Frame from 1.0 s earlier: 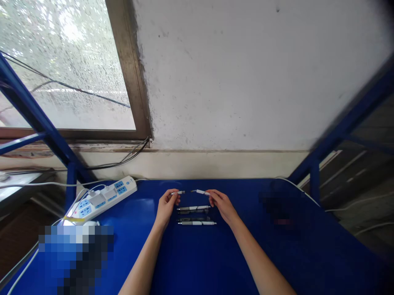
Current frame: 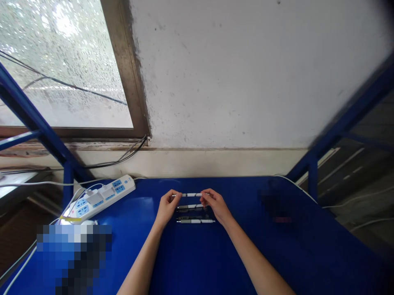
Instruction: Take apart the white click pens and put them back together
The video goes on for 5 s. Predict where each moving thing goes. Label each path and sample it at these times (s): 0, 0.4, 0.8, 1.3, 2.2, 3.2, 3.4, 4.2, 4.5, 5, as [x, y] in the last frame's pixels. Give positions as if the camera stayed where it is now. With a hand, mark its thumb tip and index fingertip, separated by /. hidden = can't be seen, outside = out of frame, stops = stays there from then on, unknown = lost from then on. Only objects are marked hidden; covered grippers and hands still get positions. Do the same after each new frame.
left hand: [182, 194]/[181, 198] [177, 190]/[180, 201] [180, 193]/[180, 192] [180, 192]/[180, 189] [182, 193]/[183, 196] stops
right hand: [203, 193]/[202, 194] [206, 191]/[203, 192] [206, 191]/[203, 192] [206, 191]/[203, 192] [206, 191]/[203, 191] [206, 191]/[203, 191] [207, 192]/[202, 192] [212, 188]/[205, 188] [212, 189]/[206, 189] [205, 193]/[202, 191]

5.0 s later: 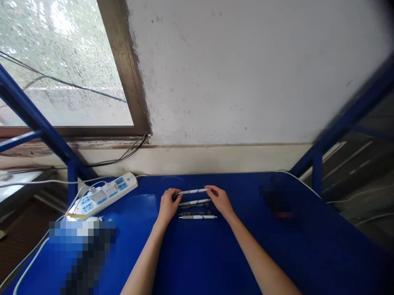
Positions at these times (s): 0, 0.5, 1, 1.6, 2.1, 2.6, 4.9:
left hand: [182, 194]/[182, 193] [179, 196]/[181, 195] [176, 196]/[179, 194] [175, 195]/[178, 192] [177, 195]/[180, 191] [184, 198]/[188, 199] unknown
right hand: [207, 189]/[204, 188] [205, 193]/[201, 191] [208, 192]/[204, 190] [210, 192]/[205, 190] [210, 192]/[206, 189] [203, 201]/[203, 200] [205, 196]/[205, 198]

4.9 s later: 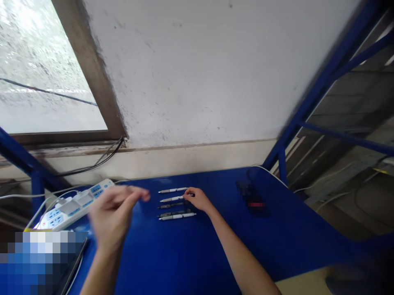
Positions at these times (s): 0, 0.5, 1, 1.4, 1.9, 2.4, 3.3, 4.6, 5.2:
white click pen: [175, 198] [174, 192] [174, 194] [174, 194] [174, 194] [174, 195] [182, 189] [190, 184] [190, 186]
right hand: [184, 196]/[185, 198] [185, 191]/[185, 194] [182, 191]/[184, 193] [182, 190]/[184, 192] [183, 189]/[184, 191] [182, 189]/[182, 192] [188, 186]/[189, 188] [190, 186]/[189, 185] [189, 185]/[186, 185]

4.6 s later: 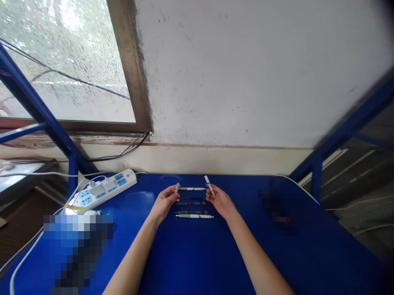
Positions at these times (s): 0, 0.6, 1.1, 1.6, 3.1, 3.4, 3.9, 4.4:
left hand: [181, 194]/[181, 186] [178, 190]/[180, 185] [178, 189]/[180, 186] [180, 192]/[176, 190] [175, 186]/[176, 186] stops
right hand: [211, 187]/[208, 186] [209, 186]/[205, 185] [208, 188]/[206, 186] [209, 186]/[207, 186] [210, 191]/[210, 191] [212, 194]/[209, 190] [208, 197]/[206, 196] [207, 196]/[206, 198]

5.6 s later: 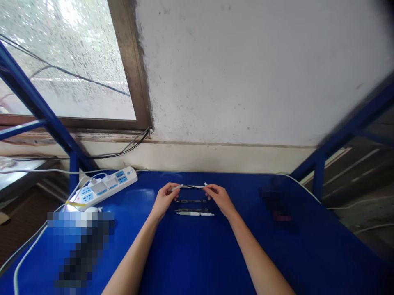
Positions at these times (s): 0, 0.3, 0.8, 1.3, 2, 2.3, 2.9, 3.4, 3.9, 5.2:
white click pen: [209, 187] [208, 187] [207, 187] [209, 188] [214, 181] [211, 182] [203, 184] [196, 189] stops
thin pen ink refill: [195, 188] [192, 189] [192, 195] [188, 183] [184, 177] [185, 178] [189, 184] hidden hidden hidden
left hand: [181, 188]/[181, 187] [182, 190]/[182, 188] [185, 192]/[185, 199] [178, 186]/[180, 190] [175, 183]/[179, 186] [176, 185]/[178, 185] [179, 187]/[180, 187] [180, 188]/[181, 189] [181, 187]/[181, 198] [181, 188]/[179, 195]
right hand: [205, 188]/[204, 190] [209, 185]/[208, 187] [200, 188]/[199, 197] [211, 189]/[214, 190] [216, 181]/[211, 184] [214, 182]/[211, 183] [208, 186]/[207, 184] [208, 186]/[206, 183] [204, 190]/[199, 188] [204, 190]/[199, 188]

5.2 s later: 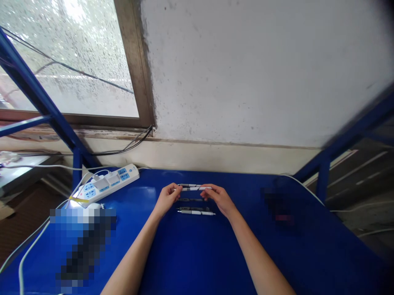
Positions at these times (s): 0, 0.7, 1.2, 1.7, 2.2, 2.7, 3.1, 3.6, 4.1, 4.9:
left hand: [183, 187]/[180, 193] [184, 189]/[182, 192] [184, 190]/[183, 190] [180, 183]/[182, 192] [182, 186]/[183, 195] [185, 188]/[184, 192] [185, 189]/[185, 191] [182, 187]/[182, 185] [184, 188]/[184, 186] [181, 193]/[182, 192]
right hand: [206, 188]/[201, 187] [205, 189]/[200, 187] [205, 188]/[201, 187] [207, 186]/[203, 185] [207, 186]/[202, 186] [208, 186]/[203, 185] [208, 185]/[203, 185] [218, 179]/[205, 180] [217, 180]/[208, 182] [206, 190]/[204, 190]

